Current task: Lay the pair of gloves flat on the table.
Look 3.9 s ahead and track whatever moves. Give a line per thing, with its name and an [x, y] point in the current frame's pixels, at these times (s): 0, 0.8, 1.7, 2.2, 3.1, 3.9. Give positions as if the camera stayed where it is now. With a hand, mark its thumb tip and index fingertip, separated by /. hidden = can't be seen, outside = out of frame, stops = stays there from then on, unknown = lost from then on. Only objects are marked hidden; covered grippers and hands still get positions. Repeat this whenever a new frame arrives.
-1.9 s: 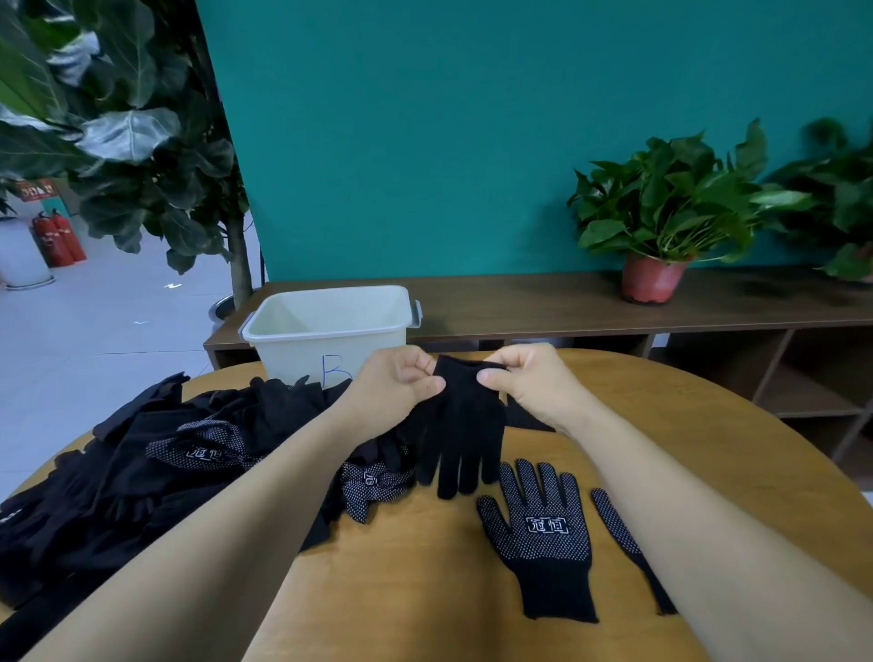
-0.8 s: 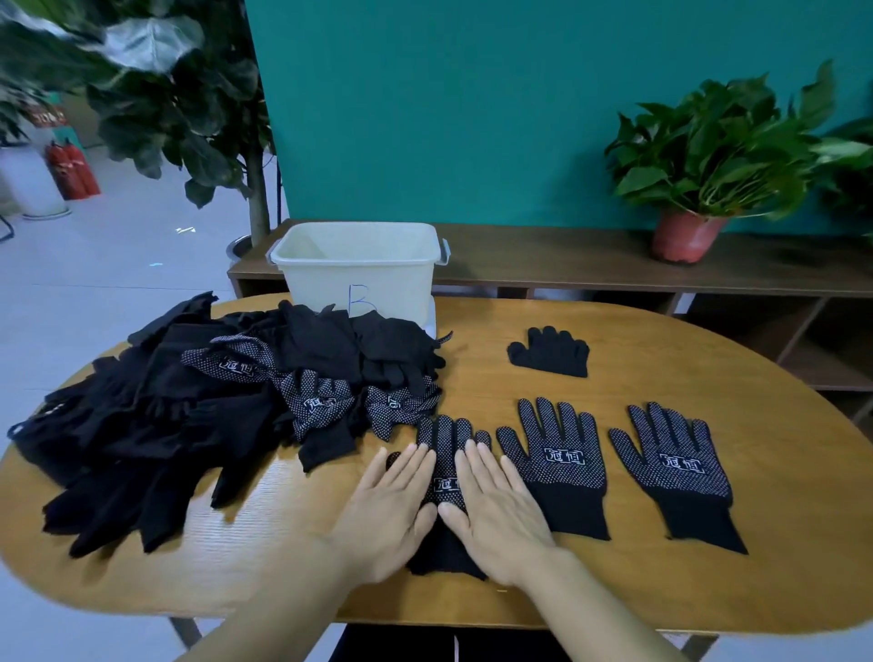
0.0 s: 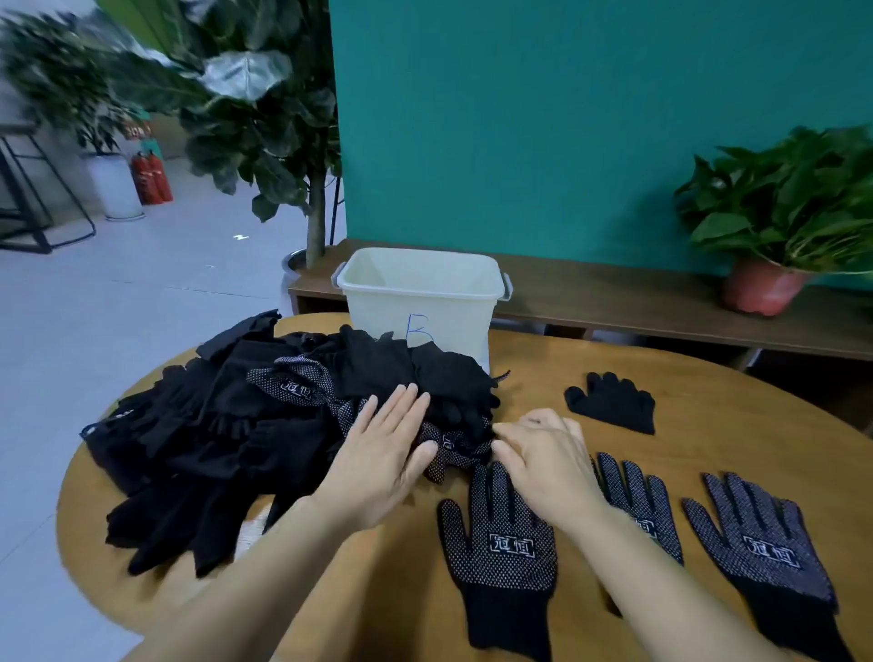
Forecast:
black dotted glove: [450, 379] [427, 362] [457, 323] [545, 393] [771, 442] [777, 439]
left hand: [435, 445]/[427, 387] [389, 371]/[387, 357] [427, 286]/[437, 279] [537, 338]/[512, 364] [751, 406]/[754, 425] [770, 424]/[762, 441]
right hand: [492, 436]/[487, 417] [422, 358]/[429, 366] [464, 279]/[459, 287] [576, 334]/[560, 359] [793, 407]/[800, 434] [807, 421]/[821, 454]

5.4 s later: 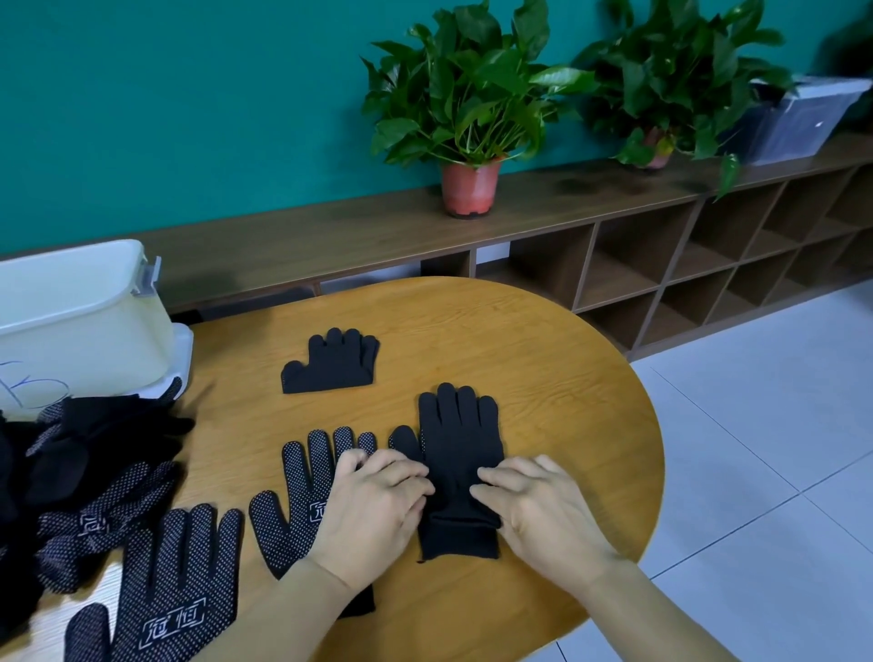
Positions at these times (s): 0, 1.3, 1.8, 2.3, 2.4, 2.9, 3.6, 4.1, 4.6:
black dotted glove: [458, 457] [447, 465] [450, 466] [447, 447] [446, 450] [449, 493] [447, 493] [458, 482] [460, 465]
black dotted glove: [458, 543] [458, 543] [458, 543] hidden hidden hidden hidden [459, 530] [458, 483]
left hand: [424, 495]/[433, 492] [407, 518]/[427, 492] [414, 532]/[427, 530] [443, 483]/[438, 423] [449, 485]/[437, 423] [453, 515]/[441, 443] [439, 621]/[434, 559] [421, 529]/[428, 514] [424, 457]/[415, 424]
right hand: [505, 532]/[477, 506] [475, 516]/[456, 512] [482, 505]/[461, 512] [453, 466]/[462, 411] [447, 466]/[460, 412] [444, 499]/[464, 430] [435, 583]/[451, 499] [478, 539]/[461, 488] [476, 463]/[493, 434]

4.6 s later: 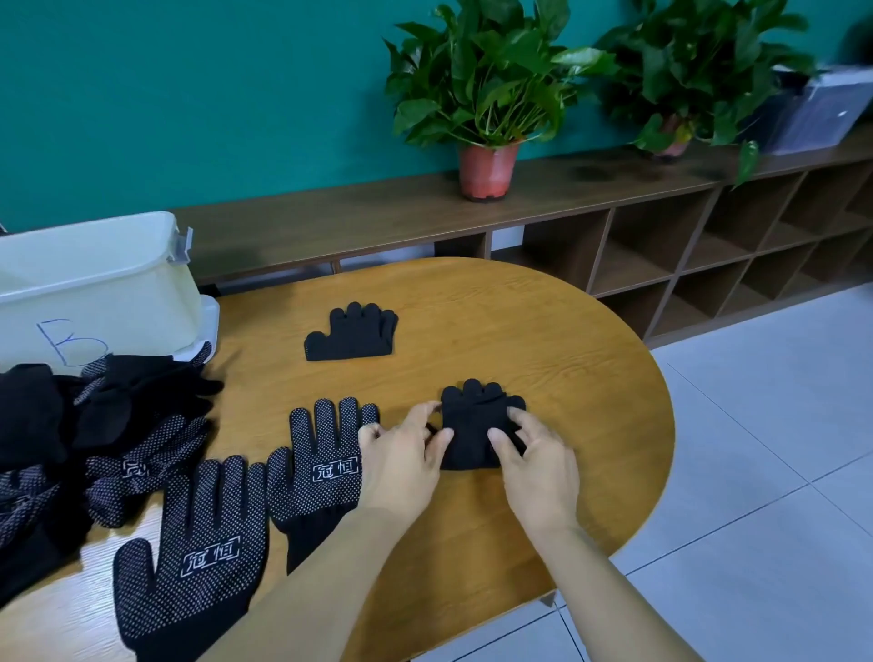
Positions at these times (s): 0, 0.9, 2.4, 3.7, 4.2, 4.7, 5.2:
black dotted glove: [477, 426] [479, 426] [394, 327] [357, 329] [356, 329] [412, 308] [435, 287]
black dotted glove: [476, 442] [479, 443] [391, 327] [355, 335] [354, 337] [411, 315] [433, 291]
folded black gloves: [353, 334] [353, 334] [353, 334] [353, 334] [349, 349] [410, 325] [434, 303]
left hand: [445, 417]/[436, 388] [463, 470]/[448, 408] [342, 359]/[372, 307] [328, 359]/[335, 324] [329, 378]/[345, 340] [380, 333]/[403, 312] [406, 310]/[422, 284]
right hand: [493, 425]/[510, 400] [485, 460]/[515, 406] [430, 343]/[409, 301] [377, 348]/[366, 315] [372, 361]/[371, 339] [447, 352]/[431, 327] [463, 308]/[459, 299]

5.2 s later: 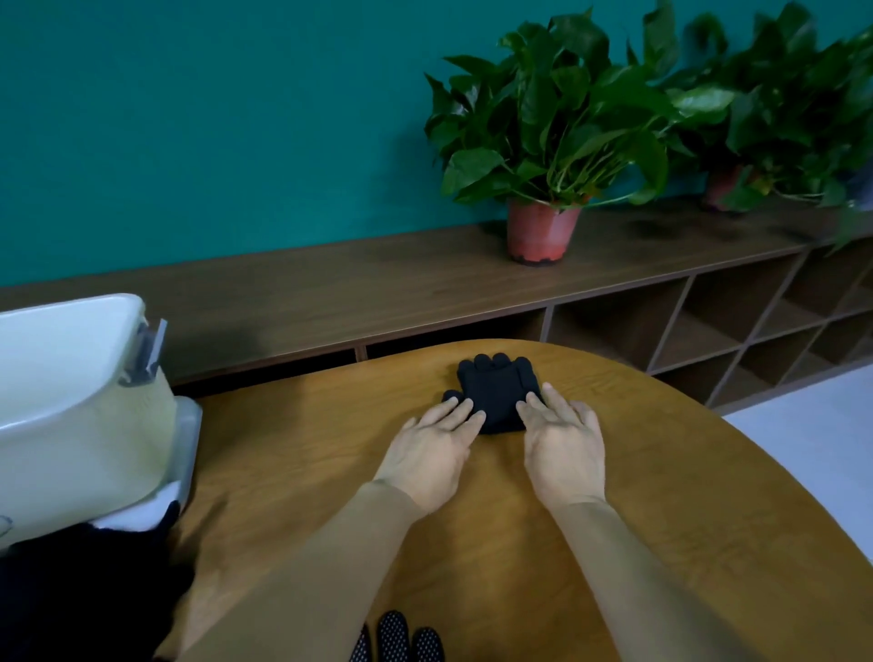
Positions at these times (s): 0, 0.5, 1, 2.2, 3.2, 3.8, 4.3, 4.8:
black dotted glove: hidden outside outside outside outside [330, 618] [355, 528] [347, 485]
left hand: [464, 436]/[484, 395] [206, 641]/[239, 571] outside outside unknown
right hand: [538, 427]/[529, 411] [384, 552]/[373, 531] outside outside outside [320, 553]/[349, 605] [372, 489]/[397, 529] [368, 450]/[388, 490]

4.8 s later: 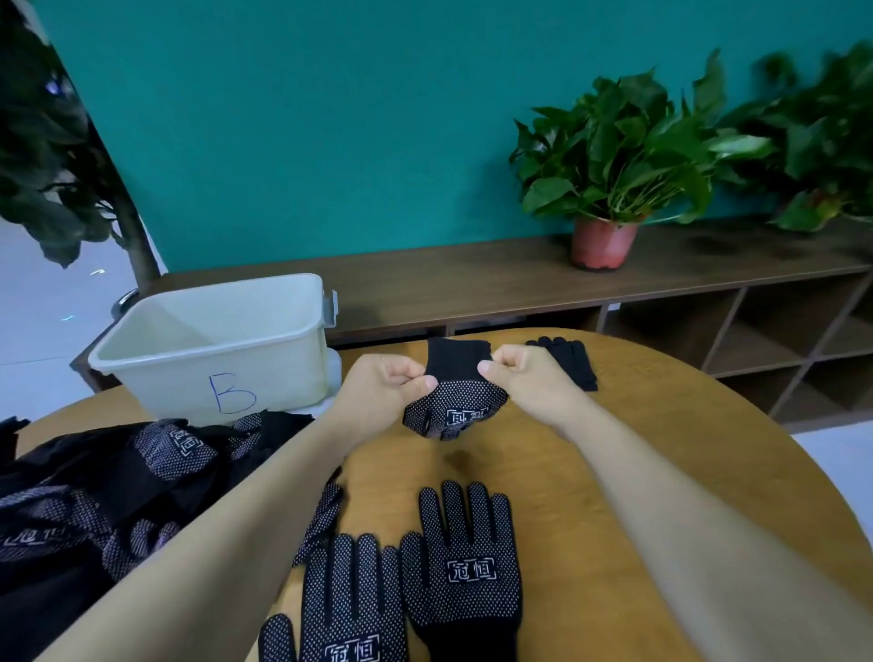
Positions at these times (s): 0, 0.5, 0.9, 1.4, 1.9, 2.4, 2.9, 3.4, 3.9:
black dotted glove: [457, 393] [460, 448] [458, 544] [463, 567] [473, 579] [477, 586] [480, 598] [478, 605] [478, 608]
black dotted glove: [467, 571] [467, 571] [467, 571] [467, 571] [467, 571] outside outside outside outside
left hand: [433, 381]/[434, 391] [437, 453]/[432, 467] [421, 623]/[437, 598] [416, 630]/[432, 632] [421, 631]/[441, 630] [417, 640]/[444, 625] [416, 642]/[445, 626] [419, 647]/[437, 604] outside/[437, 617]
right hand: [478, 363]/[489, 385] [485, 436]/[497, 452] [487, 582]/[472, 567] outside/[493, 644] outside/[508, 646] outside/[509, 661] outside outside outside

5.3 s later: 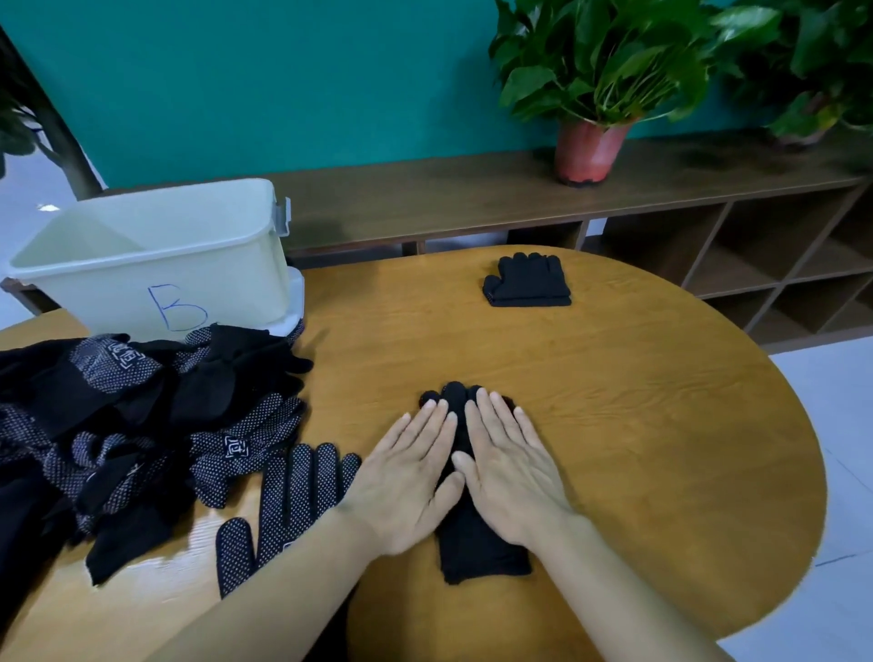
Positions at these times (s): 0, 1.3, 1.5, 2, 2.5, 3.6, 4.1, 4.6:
black dotted glove: [467, 471] [468, 458] [467, 455] [465, 428] [465, 427] [465, 370] [465, 379] [465, 379]
black dotted glove: hidden [482, 530] [477, 513] [466, 449] [466, 445] [466, 383] stops
left hand: [467, 471]/[454, 407] [454, 530]/[470, 513] [455, 545]/[466, 475] [437, 434]/[430, 427] [430, 447]/[433, 433] [452, 392]/[441, 344] [159, 542]/[178, 465] [70, 466]/[97, 414]

